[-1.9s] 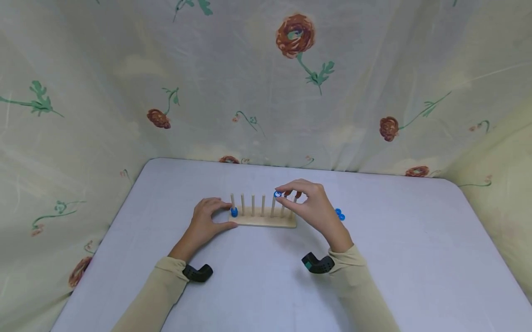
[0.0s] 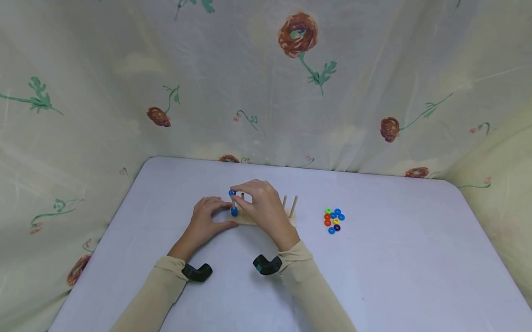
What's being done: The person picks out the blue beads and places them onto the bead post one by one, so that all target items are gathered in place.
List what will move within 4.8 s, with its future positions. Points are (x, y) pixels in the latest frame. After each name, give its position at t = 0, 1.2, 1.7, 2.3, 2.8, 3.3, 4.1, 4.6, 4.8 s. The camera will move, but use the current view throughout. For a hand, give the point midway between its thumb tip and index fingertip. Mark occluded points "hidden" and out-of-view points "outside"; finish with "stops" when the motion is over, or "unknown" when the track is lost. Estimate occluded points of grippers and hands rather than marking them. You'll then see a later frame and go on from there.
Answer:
blue bead: (232, 193) (234, 209) stops
right hand: (239, 192) (245, 187) (255, 184) (288, 191) (308, 204) (328, 221) (333, 227) stops

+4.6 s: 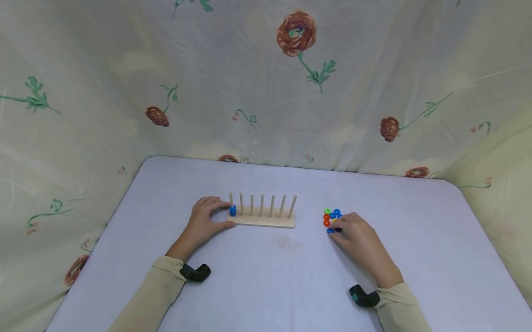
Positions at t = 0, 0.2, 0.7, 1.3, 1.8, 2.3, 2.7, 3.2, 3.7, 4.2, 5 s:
blue bead: (331, 231) (330, 231) (329, 230) (326, 223) (313, 213) (294, 202) (273, 195) (249, 195) (236, 192) (232, 193) (233, 206)
right hand: (331, 228) (331, 229) (330, 227) (326, 221) (314, 211) (297, 201) (276, 195) (255, 195) (242, 192) (238, 192) (238, 190)

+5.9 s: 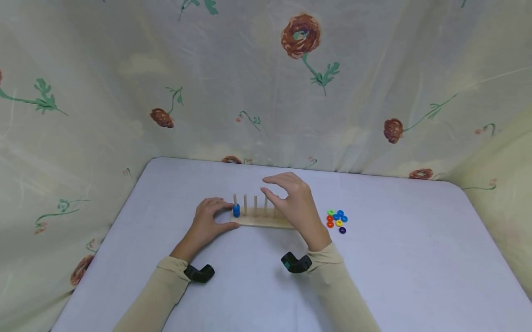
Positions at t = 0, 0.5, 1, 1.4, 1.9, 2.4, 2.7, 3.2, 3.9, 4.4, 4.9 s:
blue bead: (344, 219) (344, 219) (344, 219) (344, 219) (344, 219) (344, 217) (344, 217) (344, 217) (345, 214) (343, 212) (338, 209)
right hand: (268, 184) (296, 185) (319, 193) (335, 202) (344, 210) (344, 215) (344, 216) (343, 216) (344, 214) (342, 211) (338, 208)

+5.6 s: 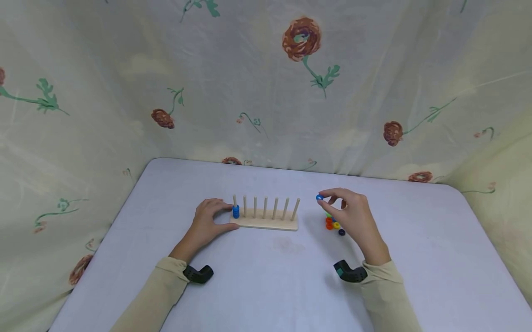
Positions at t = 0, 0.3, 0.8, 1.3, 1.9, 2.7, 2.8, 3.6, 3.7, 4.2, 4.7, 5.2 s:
blue bead: (320, 197) (306, 193) (279, 192) (255, 192) (238, 194) (235, 206) stops
right hand: (320, 197) (308, 192) (283, 190) (260, 192) (244, 193) (241, 193) (242, 193) (250, 190) (255, 189) (285, 188) (315, 192) (336, 200)

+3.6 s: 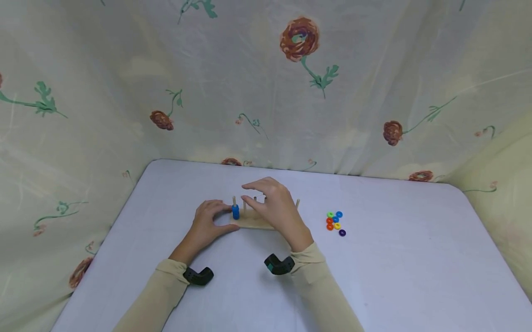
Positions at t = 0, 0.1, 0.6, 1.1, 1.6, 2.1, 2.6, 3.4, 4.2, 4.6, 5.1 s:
right hand: (250, 191) (254, 190) (284, 189) (314, 193) (337, 200) (342, 209) stops

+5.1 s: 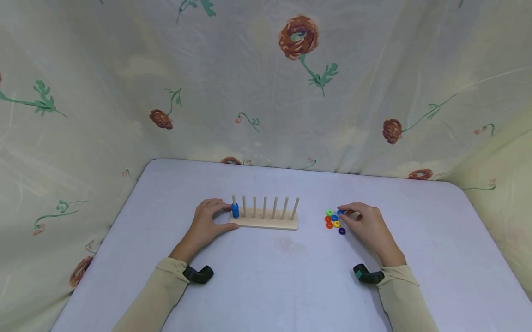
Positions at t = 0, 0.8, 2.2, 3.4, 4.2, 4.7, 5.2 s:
blue bead: (340, 212) (337, 212) (299, 189) (235, 193) (235, 203) stops
right hand: (340, 210) (337, 209) (300, 188) (240, 192) (239, 192) (241, 190) (259, 185)

